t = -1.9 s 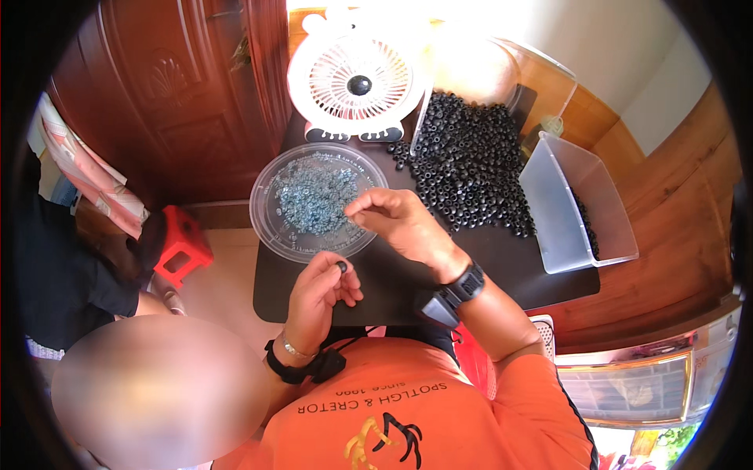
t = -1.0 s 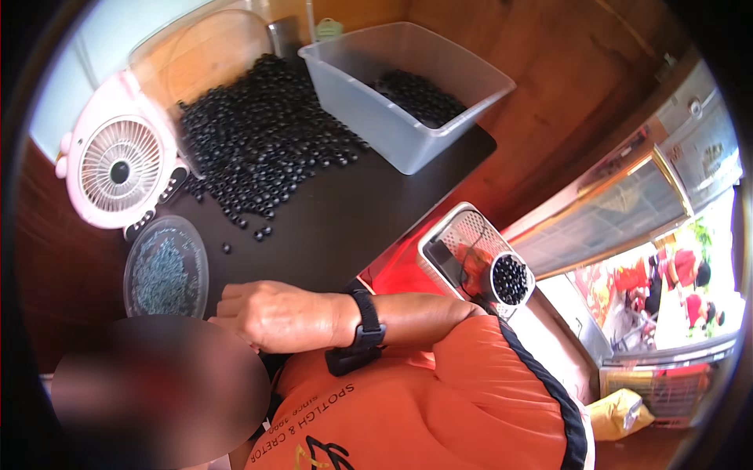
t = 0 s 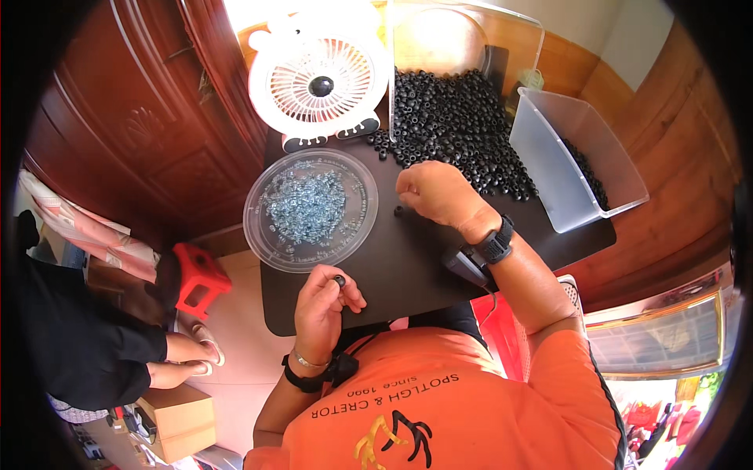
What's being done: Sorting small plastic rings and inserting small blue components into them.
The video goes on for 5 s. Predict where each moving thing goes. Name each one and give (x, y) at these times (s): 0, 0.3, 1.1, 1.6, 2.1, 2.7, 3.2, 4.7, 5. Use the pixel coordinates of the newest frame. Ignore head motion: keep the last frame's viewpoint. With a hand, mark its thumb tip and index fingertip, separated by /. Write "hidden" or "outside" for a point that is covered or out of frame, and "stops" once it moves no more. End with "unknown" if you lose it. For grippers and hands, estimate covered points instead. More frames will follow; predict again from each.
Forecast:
round clear dish of blue components: (311, 209) (311, 209) (312, 209) (309, 208) (334, 208) (337, 207) (328, 190) stops
black plastic ring: (339, 281) (341, 283) (320, 273) (313, 276) (343, 280) (345, 281) (346, 282) (353, 200) (368, 187)
left hand: (332, 280)/(343, 281) (334, 282)/(345, 284) (317, 273)/(328, 270) (309, 276)/(319, 271) (339, 281)/(347, 278) (342, 285)/(351, 276) (341, 282)/(352, 281) (345, 203)/(364, 205) (360, 186)/(372, 190)
right hand: (406, 194)/(405, 189) (390, 197)/(390, 185) (403, 181)/(404, 181) (436, 151)/(433, 152) (436, 170)/(434, 170) (438, 158)/(433, 159) (423, 170)/(422, 166) (363, 201)/(359, 195) (383, 175)/(380, 165)

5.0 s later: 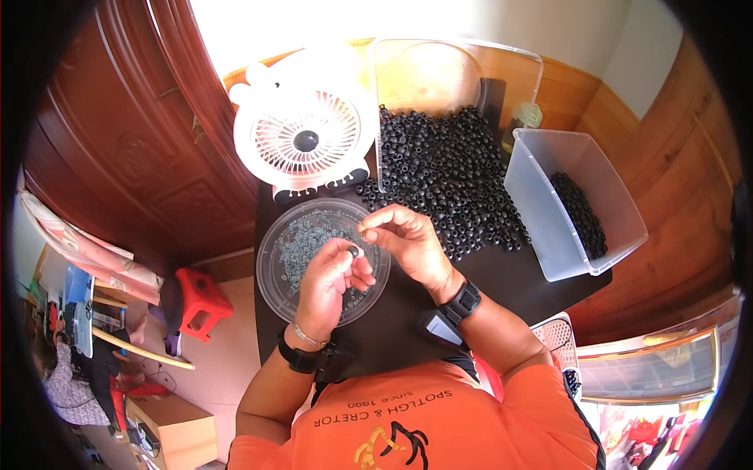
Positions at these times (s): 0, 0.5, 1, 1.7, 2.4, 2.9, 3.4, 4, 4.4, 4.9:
black plastic ring: (353, 250) (355, 253) (354, 256) (359, 260) (365, 262) (359, 256) (361, 257) (352, 258) (358, 264) hidden
small blue component: (359, 229) (362, 234) (368, 231) (479, 239) (432, 223) (358, 240) (361, 249) hidden hidden hidden
left hand: (344, 251)/(358, 252) (350, 254)/(362, 257) (347, 256)/(357, 258) (353, 262)/(363, 261) (359, 264)/(369, 264) (350, 256)/(364, 259) (355, 260)/(364, 260) (347, 258)/(358, 260) (352, 261)/(362, 269) (342, 254)/(354, 253)
right hand: (368, 236)/(365, 227) (369, 240)/(366, 232) (380, 235)/(376, 229) (485, 244)/(487, 238) (439, 227)/(435, 221) (366, 244)/(357, 238) (368, 251)/(362, 246) (356, 275)/(350, 248) (362, 272)/(357, 253) (419, 217)/(426, 200)

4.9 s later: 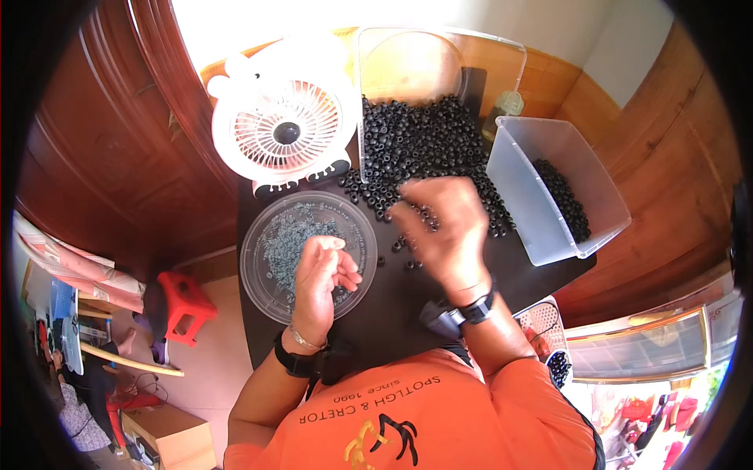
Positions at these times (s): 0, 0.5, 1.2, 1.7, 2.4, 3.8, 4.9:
black plastic ring: hidden hidden (360, 251) (344, 246) (339, 245) (310, 235) (343, 249)
left hand: (331, 247)/(343, 245) (320, 240)/(329, 236) (348, 249)/(360, 251) (335, 244)/(349, 245) (333, 245)/(343, 244) (301, 236)/(312, 236) (337, 247)/(348, 248)
right hand: (410, 206)/(417, 189) (442, 209)/(442, 197) (368, 259)/(359, 247) (353, 255)/(348, 239) (353, 250)/(356, 245) (351, 285)/(346, 284) (349, 241)/(344, 237)

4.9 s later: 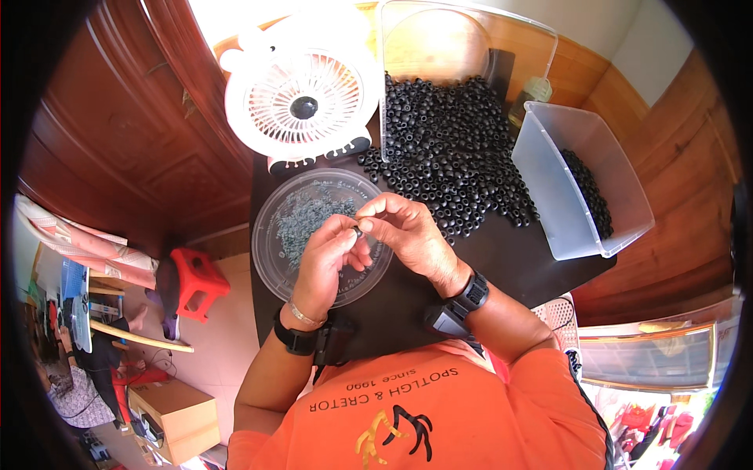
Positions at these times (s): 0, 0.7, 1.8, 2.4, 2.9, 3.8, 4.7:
black plastic ring: (356, 231) (344, 230) (340, 228) (343, 229) (344, 230) (363, 234) (363, 235)
small blue component: (356, 222) hidden (454, 181) (437, 179) (440, 179) (381, 207) (365, 225)
left hand: (350, 229)/(362, 231) (335, 228)/(349, 228) (332, 227)/(343, 232) (335, 230)/(346, 232) (335, 231)/(349, 234) (354, 234)/(366, 238) (355, 232)/(367, 237)
right hand: (363, 224)/(358, 219) (366, 231)/(365, 220) (460, 183)/(460, 179) (446, 182)/(445, 183) (448, 182)/(446, 179) (388, 212)/(377, 199) (371, 226)/(366, 224)

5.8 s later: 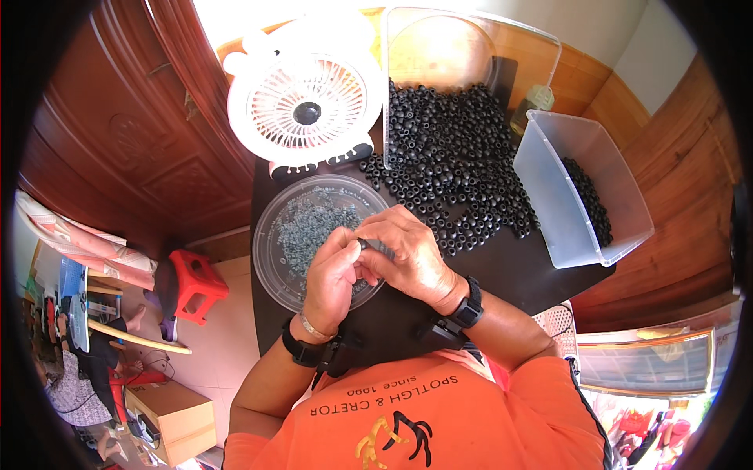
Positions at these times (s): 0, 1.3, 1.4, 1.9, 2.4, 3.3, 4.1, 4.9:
black plastic ring: hidden hidden hidden (416, 216) (373, 242) (331, 227) (357, 241) (360, 236)
left hand: (353, 242)/(365, 249) (346, 232)/(357, 239) (344, 232)/(355, 238) (347, 233)/(359, 238) (366, 244)/(376, 245) (326, 228)/(339, 228) (353, 247)/(361, 240) (352, 237)/(362, 239)
right hand: (366, 253)/(361, 233) (557, 139)/(570, 126) (492, 161)/(496, 152) (419, 223)/(416, 213) (381, 250)/(375, 235) (371, 253)/(369, 244) (365, 267)/(363, 261) (372, 220)/(366, 218)

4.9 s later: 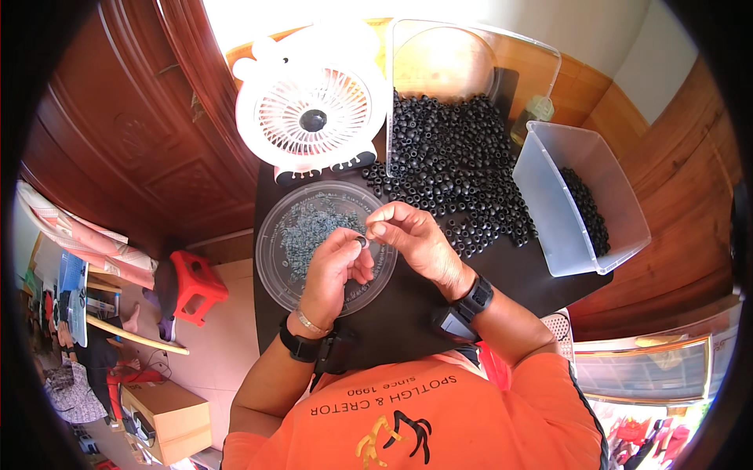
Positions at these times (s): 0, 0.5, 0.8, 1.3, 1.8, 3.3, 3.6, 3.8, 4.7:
black plastic ring: (361, 242) (366, 245) (361, 243) (355, 241) (349, 239) (375, 250) stops
small blue component: (367, 228) hidden hidden hidden (452, 190) (380, 222) (376, 235) (372, 240) hidden
left hand: (354, 242)/(364, 244) (358, 247)/(370, 247) (356, 246)/(367, 248) (351, 244)/(363, 246) (340, 238)/(352, 240) (366, 248)/(378, 253) stops
right hand: (373, 226)/(368, 225) (368, 234)/(367, 237) (366, 237)/(368, 241) (360, 247)/(363, 244) (457, 191)/(455, 190) (387, 226)/(383, 216) (381, 230)/(377, 218) (380, 234)/(374, 223) (378, 234)/(369, 238)

